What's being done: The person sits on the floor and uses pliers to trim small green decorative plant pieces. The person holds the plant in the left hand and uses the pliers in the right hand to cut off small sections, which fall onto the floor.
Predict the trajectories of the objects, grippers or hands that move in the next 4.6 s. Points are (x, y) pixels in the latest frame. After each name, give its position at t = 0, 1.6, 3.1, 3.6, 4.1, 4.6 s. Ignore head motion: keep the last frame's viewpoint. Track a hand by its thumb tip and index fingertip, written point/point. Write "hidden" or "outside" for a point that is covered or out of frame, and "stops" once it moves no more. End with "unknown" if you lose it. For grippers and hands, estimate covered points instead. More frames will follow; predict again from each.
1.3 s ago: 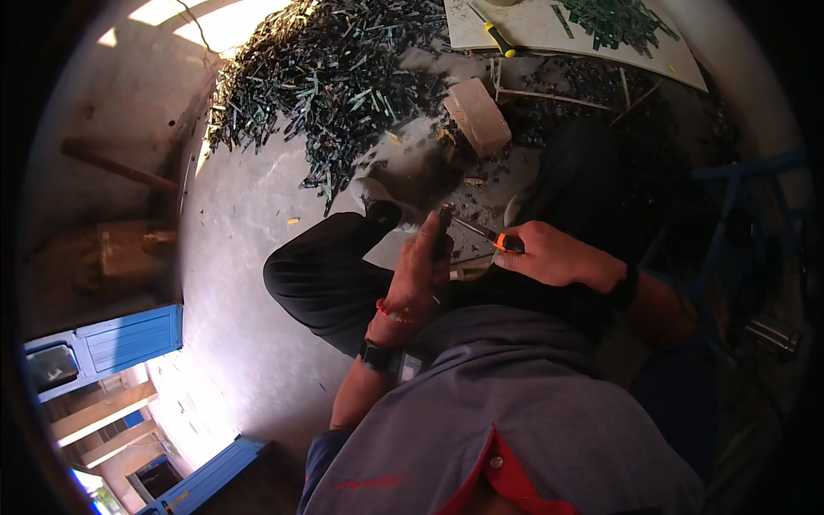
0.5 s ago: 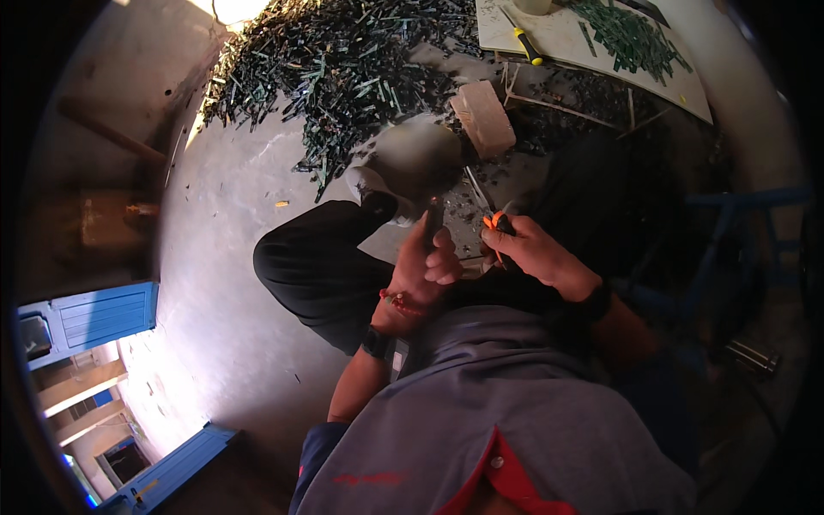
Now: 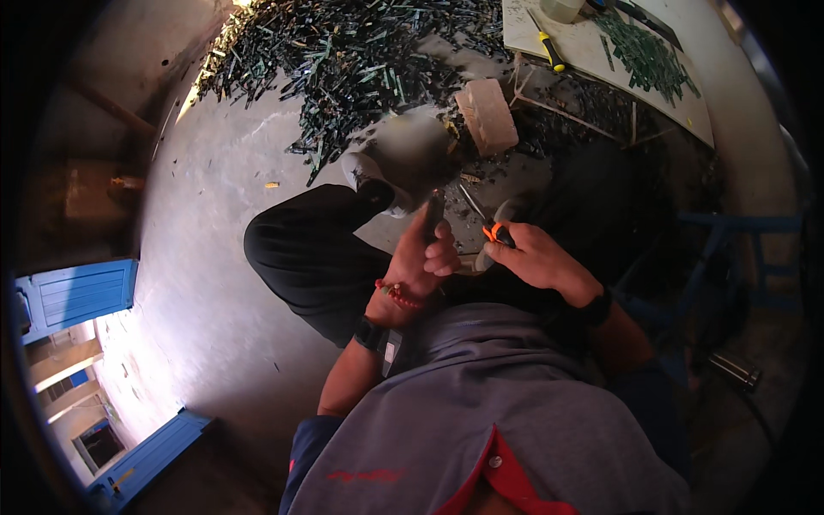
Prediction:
orange and black needle-nose pliers: (489, 227) (488, 228) (485, 226) (496, 220) (510, 213) (503, 233)
small dark flat piece with copper tip: (434, 212) (441, 218) (444, 205) (442, 222) stops
left hand: (424, 206)/(438, 231) (427, 207)/(445, 236) (434, 195)/(445, 232) (432, 208)/(445, 242) (440, 216)/(445, 249) (437, 215)/(448, 244)
right hand: (487, 247)/(506, 251) (497, 247)/(511, 237) (489, 240)/(498, 229) (513, 227)/(512, 212) (505, 232)/(512, 231) (514, 248)/(523, 236)

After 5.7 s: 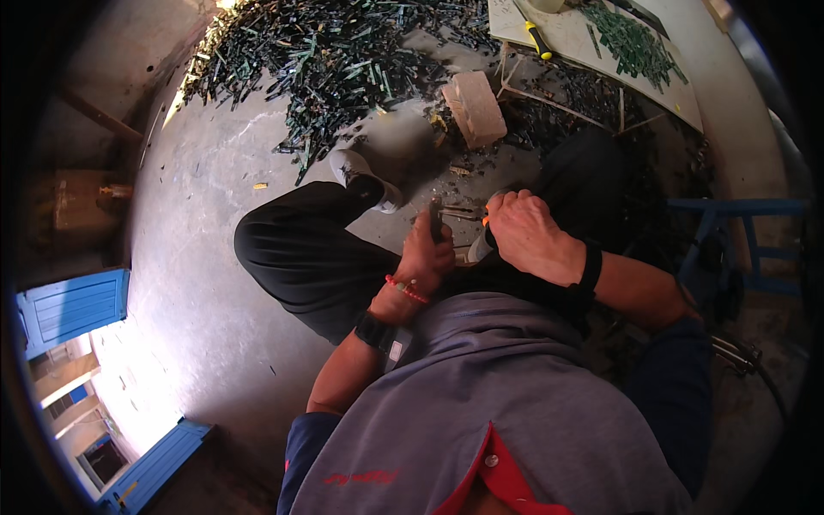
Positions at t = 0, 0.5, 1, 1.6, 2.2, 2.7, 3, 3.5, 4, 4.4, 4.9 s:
orange and black needle-nose pliers: (482, 218) (486, 222) (476, 221) (479, 220) (488, 215) (508, 196) (510, 215) (502, 219) (486, 213) (488, 213) (481, 217)
small dark flat piece with copper tip: (435, 220) (440, 225) (434, 218) (438, 214) (438, 225) (458, 223) (454, 218) (445, 221) (443, 223) (448, 229) (443, 231)
left hand: (423, 208)/(443, 233) (430, 212)/(447, 239) (422, 205)/(443, 233) (423, 201)/(445, 232) (426, 212)/(441, 246) (447, 209)/(454, 247) (443, 208)/(451, 246) (437, 207)/(449, 239) (435, 208)/(454, 236) (438, 215)/(455, 240) (435, 217)/(452, 240)
right hand: (501, 225)/(508, 210) (506, 227)/(515, 215) (496, 233)/(502, 226) (492, 235)/(497, 226) (505, 221)/(502, 207) (505, 212)/(514, 198) (511, 230)/(524, 218) (524, 226)/(527, 217) (514, 218)/(518, 204) (517, 213)/(517, 196) (507, 215)/(508, 207)

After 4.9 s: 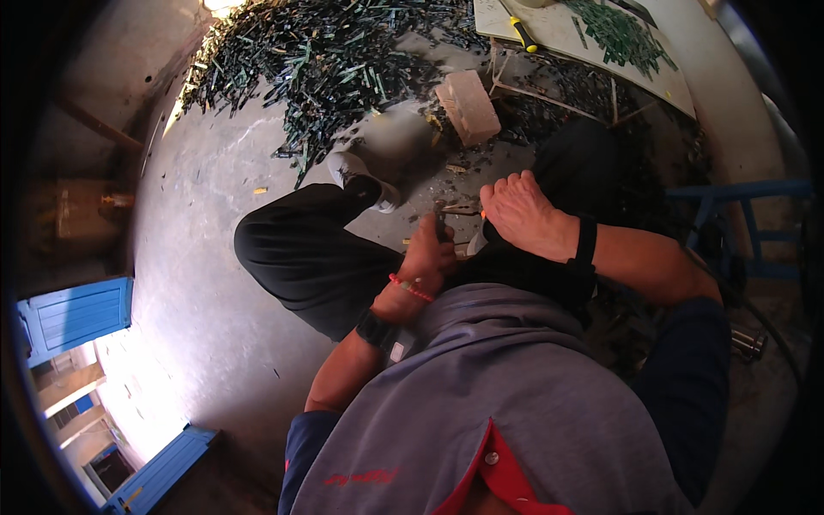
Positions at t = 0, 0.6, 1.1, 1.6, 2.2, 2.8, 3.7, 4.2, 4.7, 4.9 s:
orange and black needle-nose pliers: (476, 210) (493, 213) (498, 211) (499, 198) (491, 197) (485, 199) (476, 209) (462, 210) (455, 215) (453, 214)
small dark flat piece with copper tip: (439, 225) (437, 224) (437, 213) (432, 212) (434, 210) (429, 212) (426, 212) (423, 204) (419, 198) (418, 197)
left hand: (430, 212)/(448, 234) (430, 211)/(442, 240) (426, 205)/(440, 233) (424, 204)/(434, 233) (426, 201)/(432, 236) (422, 202)/(430, 235) (417, 199)/(434, 227) (408, 191)/(435, 218) stops
right hand: (502, 207)/(503, 199) (506, 224)/(515, 216) (515, 219)/(515, 208) (512, 215)/(511, 198) (484, 219)/(487, 219) (491, 211)/(491, 190) (489, 222)/(494, 209) (473, 227)/(479, 212) (457, 237)/(466, 224) (456, 237)/(465, 224)

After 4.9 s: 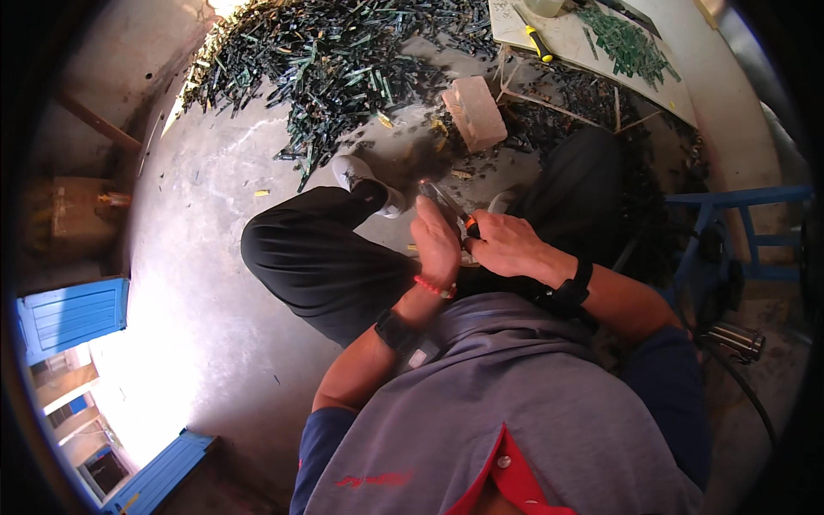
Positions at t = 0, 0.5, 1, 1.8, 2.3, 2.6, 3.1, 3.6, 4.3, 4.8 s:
orange and black needle-nose pliers: (466, 220) (468, 219) (483, 197) (481, 220) (471, 220) (470, 221) (475, 218) (486, 196) (502, 221) (516, 223)
small dark flat piece with copper tip: (433, 202) (436, 197) (439, 205) (439, 211) (435, 203) (436, 199) (441, 193) (434, 195) (453, 208) (461, 224)
left hand: (418, 197)/(449, 225) (421, 189)/(450, 218) (424, 195)/(450, 224) (425, 202)/(449, 229) (420, 194)/(450, 222) (422, 194)/(456, 224) (428, 190)/(460, 223) (425, 193)/(450, 226) (441, 200)/(459, 236) (454, 215)/(461, 245)
right hand: (470, 242)/(477, 230) (470, 242)/(472, 228) (494, 203)/(493, 189) (487, 237)/(497, 226) (481, 241)/(487, 228) (474, 244)/(480, 229) (477, 239)/(482, 227) (504, 202)/(506, 187) (524, 243)/(527, 236) (540, 254)/(533, 250)

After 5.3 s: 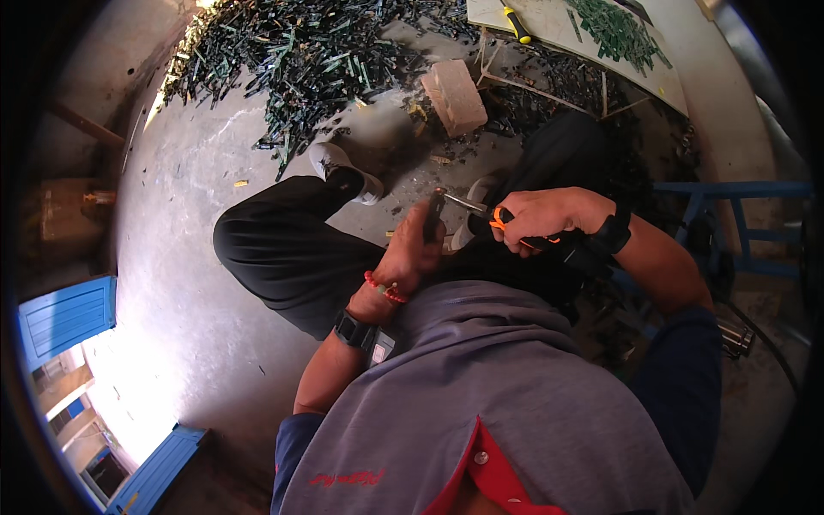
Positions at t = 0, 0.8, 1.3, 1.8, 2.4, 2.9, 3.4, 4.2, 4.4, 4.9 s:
orange and black needle-nose pliers: (491, 214) (501, 219) (499, 214) (504, 218) (500, 216) (494, 216) (475, 217) (466, 224) (462, 222) (451, 218)
small dark flat piece with copper tip: (433, 214) (443, 218) (441, 218) (440, 220) (439, 220) (438, 219) (424, 216) (415, 210) (413, 207) (409, 203)
left hand: (422, 201)/(435, 233) (438, 210)/(437, 249) (435, 212)/(437, 248) (429, 207)/(437, 244) (428, 206)/(438, 244) (432, 211)/(436, 245) (415, 210)/(427, 234) (406, 201)/(420, 230) (404, 200)/(419, 226) (395, 194)/(419, 221)
right hand: (506, 242)/(515, 248) (513, 243)/(517, 249) (509, 241)/(518, 246) (513, 245)/(519, 250) (509, 242)/(517, 248) (502, 240)/(515, 246) (487, 232)/(498, 229) (481, 249)/(485, 234) (476, 245)/(483, 233) (465, 243)/(476, 230)

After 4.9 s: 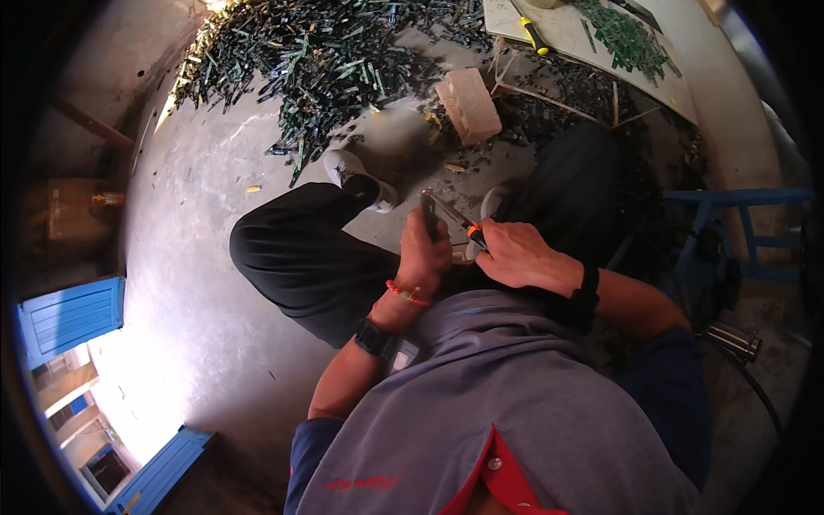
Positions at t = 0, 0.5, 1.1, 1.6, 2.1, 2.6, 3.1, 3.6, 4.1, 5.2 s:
orange and black needle-nose pliers: (470, 228) (459, 226) (461, 206) (471, 200) (463, 217) (464, 220) (462, 218) (463, 219) (463, 222) (468, 195)
small dark flat piece with copper tip: (429, 212) (422, 198) (421, 183) (423, 203) (425, 187) (427, 194) (424, 189) (426, 192) (427, 192) (421, 200)
left hand: (415, 203)/(439, 230) (408, 195)/(437, 231) (407, 178)/(442, 210) (408, 191)/(434, 221) (407, 184)/(439, 222) (409, 186)/(439, 218) (408, 187)/(445, 216) (414, 190)/(447, 220) (411, 190)/(447, 223) (408, 189)/(433, 216)
right hand: (484, 253)/(494, 240) (468, 256)/(474, 238) (464, 229)/(464, 209) (486, 214)/(489, 193) (473, 249)/(474, 226) (475, 250)/(480, 229) (474, 249)/(477, 226) (475, 249)/(479, 229) (473, 254)/(474, 232) (486, 213)/(486, 188)

